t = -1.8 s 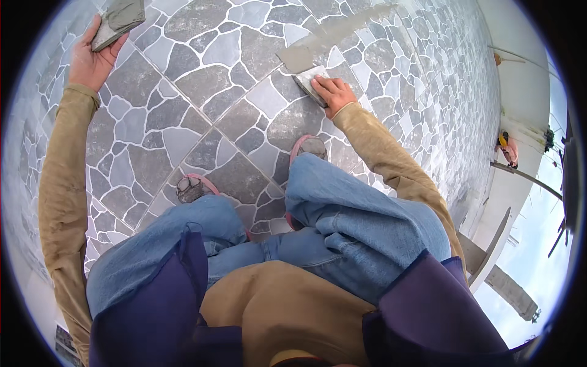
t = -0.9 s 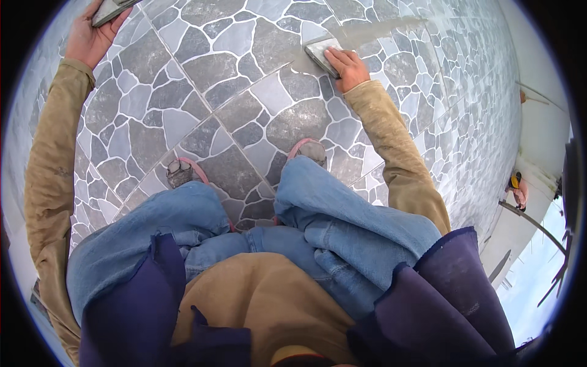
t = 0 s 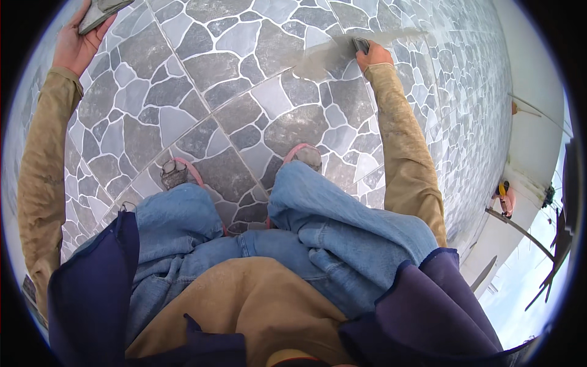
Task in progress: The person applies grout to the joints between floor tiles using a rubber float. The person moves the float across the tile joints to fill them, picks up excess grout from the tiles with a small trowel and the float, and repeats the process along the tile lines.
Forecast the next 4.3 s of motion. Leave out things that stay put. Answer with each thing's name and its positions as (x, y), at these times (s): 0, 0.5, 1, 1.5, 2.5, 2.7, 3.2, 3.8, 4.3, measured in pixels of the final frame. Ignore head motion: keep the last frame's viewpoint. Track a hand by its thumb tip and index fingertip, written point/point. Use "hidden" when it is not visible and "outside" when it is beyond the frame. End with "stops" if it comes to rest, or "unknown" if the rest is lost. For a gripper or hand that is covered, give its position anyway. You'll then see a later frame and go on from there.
rubber grout float: (360, 46) (282, 81) (312, 70) (295, 71) (269, 77) (249, 94) (300, 64) (279, 34) (308, 47)
small flat trowel loaded with grout: (103, 12) (96, 22) (74, 39) hidden hidden hidden (127, 32) (214, 30) (228, 17)
left hand: (84, 11)/outside outside unknown
right hand: (360, 52)/(365, 48) (293, 98)/(284, 79) (328, 88)/(315, 64) (299, 86)/(300, 72) (275, 92)/(277, 76) (263, 121)/(244, 98) (295, 88)/(291, 68) (301, 60)/(282, 26) (339, 47)/(313, 39)

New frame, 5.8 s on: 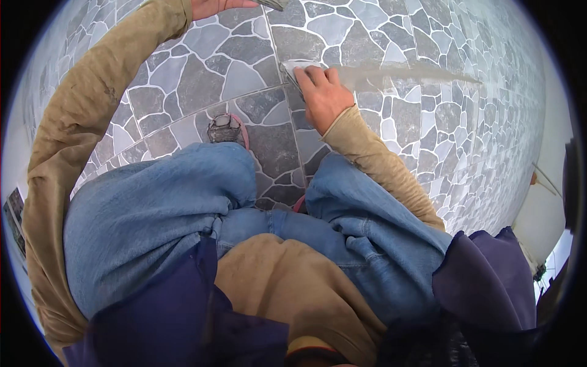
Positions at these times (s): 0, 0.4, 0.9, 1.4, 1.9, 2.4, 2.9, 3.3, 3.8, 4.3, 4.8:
rubber grout float: (301, 73) (315, 83) (320, 100) (329, 76) (345, 104) (303, 76) (374, 71) (402, 78) (285, 82) (426, 77) (397, 44)
small flat trowel loaded with grout: (272, 4) (260, 2) (246, 0) hidden hidden hidden hidden hidden hidden outside outside
right hand: (312, 95)/(299, 69) (319, 111)/(310, 84) (330, 118)/(315, 94) (350, 88)/(326, 79) (354, 120)/(346, 94) (293, 94)/(309, 84) (382, 95)/(374, 71) (400, 93)/(401, 76) (280, 97)/(294, 83) (432, 82)/(425, 77) (385, 54)/(393, 53)

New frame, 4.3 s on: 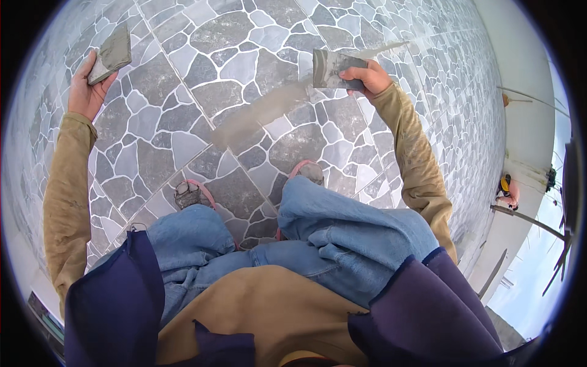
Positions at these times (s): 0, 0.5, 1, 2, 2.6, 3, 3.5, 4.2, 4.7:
rubber grout float: (338, 71) (307, 52) (340, 75) (337, 66) (306, 52) (334, 34) (294, 28) (302, 10) (311, 3)
small flat trowel loaded with grout: (112, 54) (142, 45) (151, 39) (158, 45) (254, 56) (204, 5) (152, 43) (144, 39) (139, 41)
left hand: (95, 54)/(108, 51) (124, 40)/(139, 38) (133, 32)/(149, 33) (136, 36)/(155, 36) (254, 27)/(266, 44) outside/(206, 1) (135, 38)/(150, 37) (125, 36)/(141, 35) (120, 40)/(134, 37)
right hand: (344, 72)/(337, 72) (300, 66)/(307, 61) (354, 82)/(337, 68) (353, 76)/(334, 62) (330, 66)/(304, 45) (343, 36)/(337, 34) (291, 41)/(296, 32) (318, 18)/(302, 7) (317, 11)/(317, 8)

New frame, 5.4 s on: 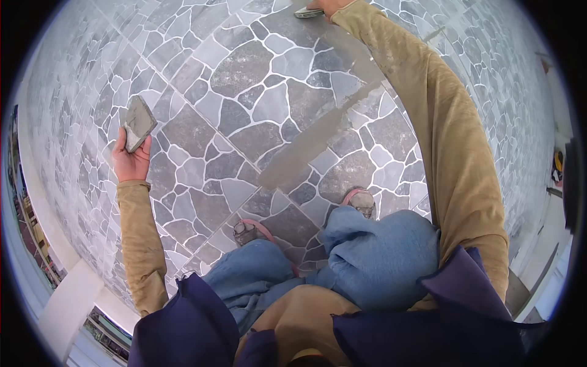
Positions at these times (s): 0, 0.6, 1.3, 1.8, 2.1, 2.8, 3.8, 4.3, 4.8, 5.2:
rubber grout float: (309, 12) (293, 0) outside outside outside (320, 14) (226, 9) (302, 4) (355, 46) (320, 18)
small flat trowel loaded with grout: (138, 123) (153, 113) (135, 132) (125, 137) (124, 146) (135, 117) (124, 147) (132, 132) stops
left hand: (120, 130)/(132, 120) (135, 118)/(147, 110) (120, 138)/(129, 130) (110, 145)/(117, 136) (109, 154)/(117, 144) (117, 130)/(126, 119) (110, 155)/(118, 145) (117, 140)/(126, 131) stops
right hand: (329, 17)/(314, 10) outside outside outside (258, 7)/(259, 4) (340, 15)/(321, 9) (233, 14)/(234, 13) (320, 3)/(302, 0) (372, 50)/(355, 43) (282, 7)/outside

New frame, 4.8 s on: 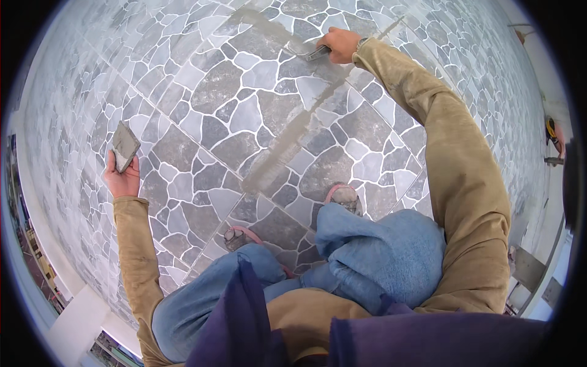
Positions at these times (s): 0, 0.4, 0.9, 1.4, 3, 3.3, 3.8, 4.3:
rubber grout float: (318, 51) (283, 32) (241, 14) (312, 53) (455, 58) outside outside (367, 340)
small flat trowel loaded with grout: (125, 146) (126, 148) (123, 156) (132, 139) outside outside (350, 36) (343, 116)
left hand: (110, 152)/(119, 143) (113, 155)/(120, 146) (111, 162)/(118, 153) (117, 145)/(127, 136) outside outside outside/(407, 10) (364, 92)/(364, 114)
right hand: (334, 53)/(318, 49) (249, 26)/(252, 20) (252, 11)/(244, 10) (331, 51)/(316, 49) (464, 66)/(459, 61) outside (405, 20)/outside (352, 327)/(368, 326)

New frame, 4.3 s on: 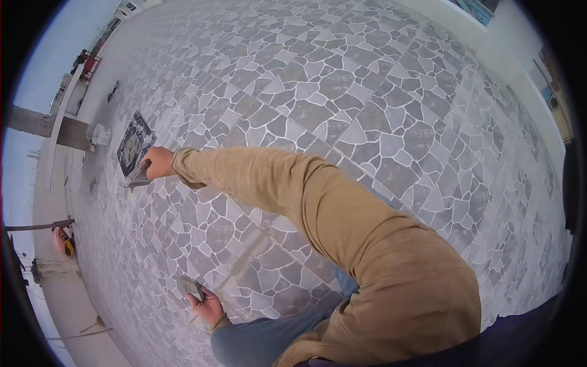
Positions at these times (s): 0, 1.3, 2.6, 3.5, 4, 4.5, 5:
rubber grout float: (139, 172) (239, 323) (210, 301) (231, 347) (220, 302) (213, 304) (204, 301)
small flat trowel loaded with grout: (191, 288) outside (232, 364) (237, 347) (232, 358) (235, 361) (234, 363)
left hand: (181, 300)/(180, 289) outside outside (226, 347)/(231, 341) (226, 364)/(227, 357) outside/(230, 362) outside/(230, 364)
right hand: (150, 183)/(144, 180) (238, 317)/(231, 318) (218, 301)/(212, 300) (238, 339)/(231, 350) (226, 291)/(218, 304) (221, 302)/(212, 305) (210, 298)/(202, 300)

